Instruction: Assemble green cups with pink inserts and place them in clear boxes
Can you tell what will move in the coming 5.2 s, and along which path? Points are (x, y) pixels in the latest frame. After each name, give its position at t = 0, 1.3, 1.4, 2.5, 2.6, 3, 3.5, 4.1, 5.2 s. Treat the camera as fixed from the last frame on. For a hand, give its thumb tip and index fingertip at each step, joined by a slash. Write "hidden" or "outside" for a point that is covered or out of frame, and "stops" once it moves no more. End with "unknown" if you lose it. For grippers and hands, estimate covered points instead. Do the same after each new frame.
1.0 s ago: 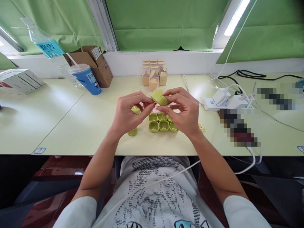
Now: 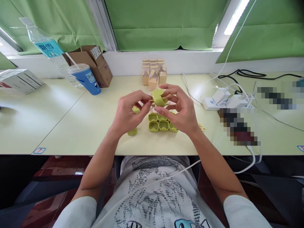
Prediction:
green plastic cup: (159, 98) (161, 101) (161, 101) (154, 105) (152, 100) (142, 110) (141, 113) (138, 112) hidden
green plastic cup: (133, 132) (133, 132) (133, 132) (133, 132) (133, 132) (133, 132) (133, 132) (135, 119) hidden
left hand: (151, 102)/(152, 106) (150, 101)/(149, 107) (151, 101)/(149, 107) (134, 126)/(140, 123) (136, 128)/(142, 120) (132, 122)/(130, 112) (136, 121)/(134, 114) (127, 117)/(135, 112) (147, 131)/(149, 126)
right hand: (152, 109)/(158, 97) (153, 114)/(157, 94) (154, 114)/(157, 94) (155, 108)/(149, 98) (151, 106)/(147, 101) (143, 114)/(139, 110) (138, 118)/(136, 110) (141, 119)/(141, 117) (197, 127)/(193, 125)

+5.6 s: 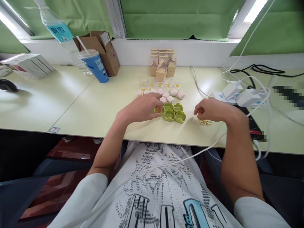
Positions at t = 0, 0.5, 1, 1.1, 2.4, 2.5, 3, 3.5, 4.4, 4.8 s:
green plastic cup: (159, 111) (156, 82) (168, 89) (167, 90) (167, 98) (167, 99) (169, 90) (168, 91) (176, 82) (174, 84)
small yellow loop pin: (196, 117) (190, 98) (179, 89) (170, 92) hidden hidden hidden hidden (170, 90) (167, 86)
left hand: (159, 111)/(159, 113) (159, 86)/(156, 81) (171, 101)/(171, 76) (172, 102)/(172, 77) (175, 112)/(177, 79) (175, 113)/(176, 80) (168, 85)/(166, 82) (172, 84)/(161, 93) (177, 94)/(166, 89) (169, 88)/(167, 86)
right hand: (204, 116)/(197, 116) (192, 97)/(189, 96) (180, 91)/(181, 80) (175, 94)/(172, 91) (172, 98)/(163, 95) (171, 98)/(162, 96) (164, 102)/(164, 85) (169, 95)/(166, 89) (170, 91)/(176, 90) (167, 97)/(177, 80)

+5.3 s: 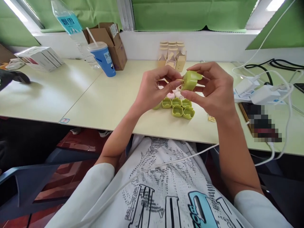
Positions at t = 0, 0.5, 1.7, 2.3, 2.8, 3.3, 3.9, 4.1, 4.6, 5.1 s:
green plastic cup: (191, 80) (191, 82) (193, 81) (181, 88) (162, 110) (164, 116) (165, 116) (167, 106) (167, 104) (167, 101)
green plastic cup: (166, 103) (166, 103) (166, 103) (166, 103) (167, 103) (167, 103) (183, 79) (193, 72) (193, 73) (191, 75)
small yellow loop pin: (181, 82) (183, 80) (184, 81) (169, 99) (162, 108) (164, 116) (164, 116) hidden hidden hidden
left hand: (186, 82)/(180, 82) (189, 81)/(179, 83) (187, 79)/(178, 83) (177, 86)/(172, 86) (172, 85)/(168, 87) (160, 114)/(160, 111) (160, 119)/(165, 109) (161, 104)/(165, 99) (165, 108)/(163, 110) (158, 105)/(157, 111)
right hand: (179, 94)/(187, 74) (178, 96)/(186, 74) (179, 96)/(189, 74) (169, 97)/(176, 77) (162, 114)/(163, 109) (172, 102)/(170, 103) (185, 84)/(181, 84) (194, 79)/(192, 80) (194, 77)/(189, 77) (194, 80)/(190, 80)

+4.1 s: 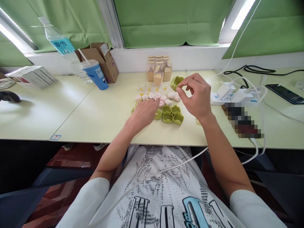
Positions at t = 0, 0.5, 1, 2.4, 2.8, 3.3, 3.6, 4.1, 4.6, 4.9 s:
green plastic cup: (177, 83) (176, 83) (175, 85) (159, 92) (158, 91) (157, 91) (156, 92) (166, 98) stops
small yellow loop pin: hidden hidden hidden hidden hidden (196, 117) (193, 108) (169, 99) stops
left hand: (151, 112)/(156, 107) (156, 116)/(155, 118) (149, 114)/(149, 120) (160, 100)/(163, 87) (160, 99)/(162, 85) (158, 99)/(159, 86) (157, 100)/(158, 86) (169, 109)/(170, 92) (168, 110)/(172, 92) (168, 110)/(173, 94)
right hand: (178, 89)/(176, 89) (177, 87)/(174, 88) (178, 89)/(174, 90) (207, 120)/(204, 114) (204, 117)/(200, 115) (197, 118)/(199, 116) (191, 110)/(196, 109) (171, 100)/(168, 99) (170, 98)/(164, 100) (170, 99)/(166, 101)

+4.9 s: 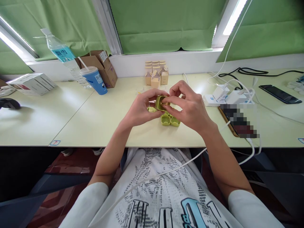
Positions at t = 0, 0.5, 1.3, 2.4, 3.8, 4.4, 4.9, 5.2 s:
green plastic cup: (161, 103) (162, 103) (162, 103) (161, 99) (164, 102) (164, 102) (164, 102) (162, 96)
small yellow loop pin: (163, 103) (165, 105) hidden (165, 99) hidden hidden hidden (163, 96)
left hand: (164, 113)/(169, 97) (164, 113)/(171, 98) (168, 115)/(172, 96) (166, 112)/(164, 94) (169, 113)/(168, 96) (169, 113)/(167, 96) (169, 114)/(167, 96) (168, 110)/(163, 89)
right hand: (166, 102)/(162, 104) (168, 102)/(165, 105) (165, 105)/(161, 103) (169, 99)/(175, 100) (162, 107)/(160, 98) (162, 105)/(160, 97) (160, 106)/(161, 100) (170, 95)/(163, 100)

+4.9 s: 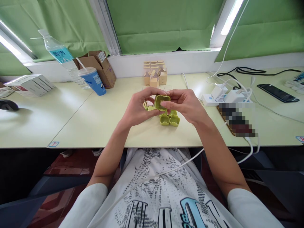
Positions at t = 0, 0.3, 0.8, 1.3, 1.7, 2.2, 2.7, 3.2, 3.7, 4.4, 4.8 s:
green plastic cup: (162, 103) (160, 96) (161, 98) (156, 89) (161, 94) (159, 98) (159, 97) (154, 95) (156, 96) (153, 105) (152, 115)
small yellow loop pin: hidden (161, 96) (158, 97) (164, 96) (169, 95) (159, 99) (165, 97) (162, 96) (164, 96) hidden hidden
left hand: (167, 114)/(166, 96) (166, 110)/(161, 89) (163, 115)/(160, 89) (155, 105)/(157, 85) (164, 108)/(160, 87) (165, 108)/(163, 90) (163, 108)/(161, 90) (160, 110)/(153, 89) (161, 110)/(155, 90) (155, 114)/(160, 98) (147, 119)/(154, 115)
right hand: (158, 106)/(159, 100) (168, 95)/(161, 100) (166, 103)/(166, 104) (165, 96)/(167, 101) (168, 92)/(168, 99) (160, 97)/(162, 102) (163, 94)/(166, 101) (162, 94)/(167, 102) (163, 92)/(168, 101) (153, 98)/(161, 105) (161, 98)/(169, 105)

